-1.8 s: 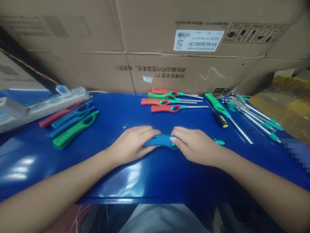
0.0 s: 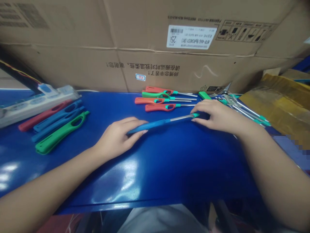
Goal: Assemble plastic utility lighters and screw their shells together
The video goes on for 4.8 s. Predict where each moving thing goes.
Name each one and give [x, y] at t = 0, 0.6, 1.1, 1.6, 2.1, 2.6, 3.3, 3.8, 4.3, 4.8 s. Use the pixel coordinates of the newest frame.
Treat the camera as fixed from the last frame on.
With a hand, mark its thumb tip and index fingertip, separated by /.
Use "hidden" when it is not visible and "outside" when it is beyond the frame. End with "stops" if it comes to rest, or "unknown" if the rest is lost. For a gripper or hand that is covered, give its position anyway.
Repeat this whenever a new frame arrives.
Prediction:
blue utility lighter: [153, 125] [156, 134] [155, 136] [160, 138] [161, 140] [167, 143] [155, 149] [172, 146] stops
black and yellow screwdriver: [214, 118] [214, 118] [214, 118] [214, 118] [213, 113] [219, 90] [130, 125] [181, 110] [185, 113] [185, 113]
small metal screw: hidden hidden hidden hidden hidden [115, 129] [115, 129] [151, 131] [155, 137] [154, 137]
left hand: [146, 133]/[150, 125] [147, 136]/[155, 128] [149, 144]/[155, 135] [154, 145]/[159, 133] [147, 147]/[151, 134] [153, 156]/[156, 142] [148, 159]/[156, 145] [157, 160]/[164, 143] [153, 142]/[154, 141] [150, 140]/[153, 135]
right hand: [192, 119]/[191, 116] [174, 134]/[166, 131] [173, 136]/[175, 133] [177, 136]/[182, 137] [204, 118]/[214, 111] [212, 91]/[211, 87] [136, 127]/[134, 120] [186, 95]/[178, 108] [191, 97]/[182, 109] [191, 98]/[183, 109]

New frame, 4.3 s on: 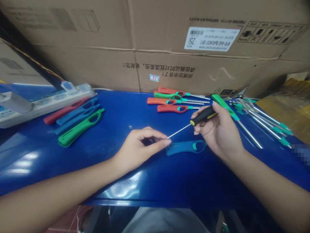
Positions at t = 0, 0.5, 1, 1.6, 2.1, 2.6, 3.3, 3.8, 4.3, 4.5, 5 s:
blue utility lighter: [188, 147] [188, 147] [188, 147] [187, 147] [179, 149] [187, 148] [185, 148] stops
black and yellow screwdriver: [203, 115] [203, 116] [210, 117] [209, 123] [189, 134] [212, 118] [210, 122] [202, 125] [199, 127] [199, 127] [197, 121]
small metal screw: [168, 138] [167, 137] [167, 142] [167, 148] [167, 147] [167, 146] [170, 147] hidden hidden hidden hidden
left hand: [169, 142]/[169, 141] [166, 140]/[169, 136] [168, 148]/[167, 146] [168, 151]/[167, 151] [167, 155]/[168, 156] [169, 154]/[170, 141] [171, 154]/[172, 150] [169, 157]/[175, 142] [169, 157]/[176, 144] stops
right hand: [210, 100]/[199, 112] [211, 101]/[200, 111] [217, 102]/[205, 114] [214, 111]/[203, 121] [177, 146]/[183, 106] [193, 126]/[219, 99] [187, 134]/[212, 103] [183, 136]/[196, 108] [180, 138]/[190, 111] [179, 137]/[189, 109] [179, 132]/[183, 102]

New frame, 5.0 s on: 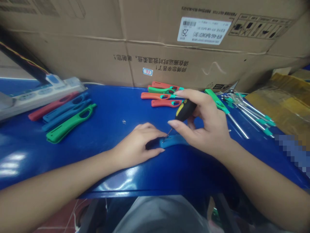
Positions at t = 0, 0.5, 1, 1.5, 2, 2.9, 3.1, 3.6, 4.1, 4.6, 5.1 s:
black and yellow screwdriver: [185, 110] [181, 112] [187, 118] [181, 113] [187, 117] [183, 121] [182, 113] [189, 121] [183, 116] [190, 124] [181, 123]
right hand: [171, 124]/[174, 94] [184, 113]/[173, 87] [178, 125]/[173, 105] [186, 113]/[171, 95] [179, 125]/[173, 102] [179, 126]/[168, 105] [191, 112]/[172, 90] [176, 130]/[170, 108] [189, 119]/[169, 96] [174, 132]/[171, 112] [190, 123]/[169, 106]

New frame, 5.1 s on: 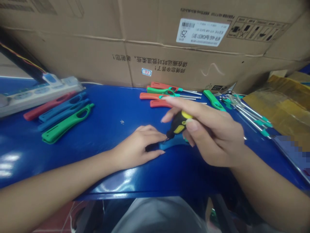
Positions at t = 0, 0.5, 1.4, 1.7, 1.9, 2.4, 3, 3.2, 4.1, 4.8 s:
black and yellow screwdriver: [179, 124] [187, 123] [182, 122] [177, 118] [184, 121] [180, 118] [179, 120] [185, 126] [177, 123] [177, 121]
right hand: [188, 124]/[166, 107] [171, 130]/[168, 116] [180, 125]/[170, 107] [183, 122]/[166, 105] [176, 126]/[169, 109] [187, 115]/[167, 102] [188, 118]/[166, 104] [182, 124]/[172, 108] [171, 129]/[163, 113] [174, 125]/[165, 111]

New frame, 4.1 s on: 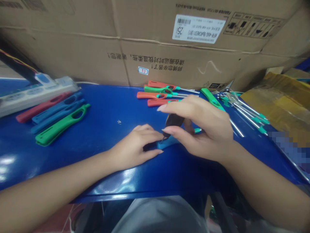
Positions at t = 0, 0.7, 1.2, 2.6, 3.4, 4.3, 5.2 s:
right hand: [167, 128]/[159, 112] [171, 124]/[161, 109] [174, 122]/[157, 107] [176, 121]/[156, 107] [174, 120]/[155, 103] [163, 130]/[162, 118] [171, 125]/[163, 108]

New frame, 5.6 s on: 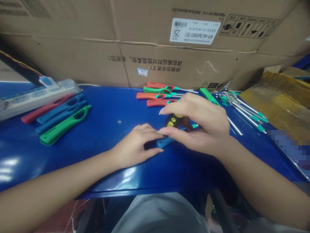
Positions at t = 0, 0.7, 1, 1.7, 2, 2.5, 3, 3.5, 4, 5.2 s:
blue utility lighter: [170, 140] [173, 137] [173, 137] [163, 133] [163, 128] [158, 97] [163, 90] [166, 91] [163, 93] [163, 93]
black and yellow screwdriver: hidden hidden hidden [233, 82] [234, 88] [221, 105] [216, 102] hidden hidden [224, 113]
green lighter shell: [65, 126] [65, 126] [65, 126] [65, 126] [65, 126] [65, 126] [65, 126] [65, 126] [56, 126] [103, 144]
left hand: [162, 150]/[166, 140] [162, 150]/[165, 141] [162, 150]/[168, 139] [154, 140]/[159, 126] [155, 133]/[156, 127] [152, 100]/[150, 94] [158, 94]/[160, 90] [158, 93]/[160, 87] [91, 106]/[85, 102] [99, 151]/[119, 148]
right hand: [162, 128]/[156, 117] [170, 125]/[150, 109] [170, 123]/[154, 104] [218, 86]/[222, 80] [217, 93]/[218, 90] [208, 109]/[208, 105] [207, 108]/[207, 104] [206, 103]/[208, 106] [189, 110]/[195, 117] [178, 126]/[178, 130]

